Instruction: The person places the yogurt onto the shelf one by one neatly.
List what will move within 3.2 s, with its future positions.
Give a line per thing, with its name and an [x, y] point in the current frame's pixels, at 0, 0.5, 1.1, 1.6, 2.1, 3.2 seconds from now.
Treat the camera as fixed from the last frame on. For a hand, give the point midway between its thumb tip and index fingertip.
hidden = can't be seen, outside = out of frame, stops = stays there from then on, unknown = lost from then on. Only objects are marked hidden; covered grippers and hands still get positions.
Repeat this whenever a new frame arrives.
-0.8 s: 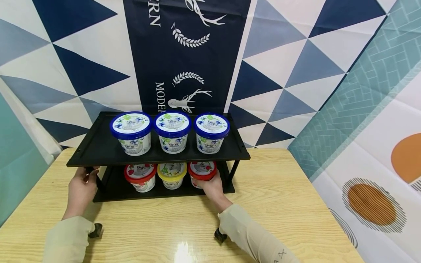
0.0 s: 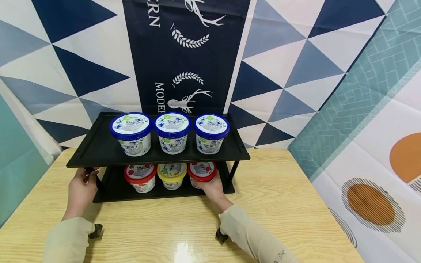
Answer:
right hand: [209, 173] [210, 174] [210, 174] [210, 173] [209, 173] [226, 174]

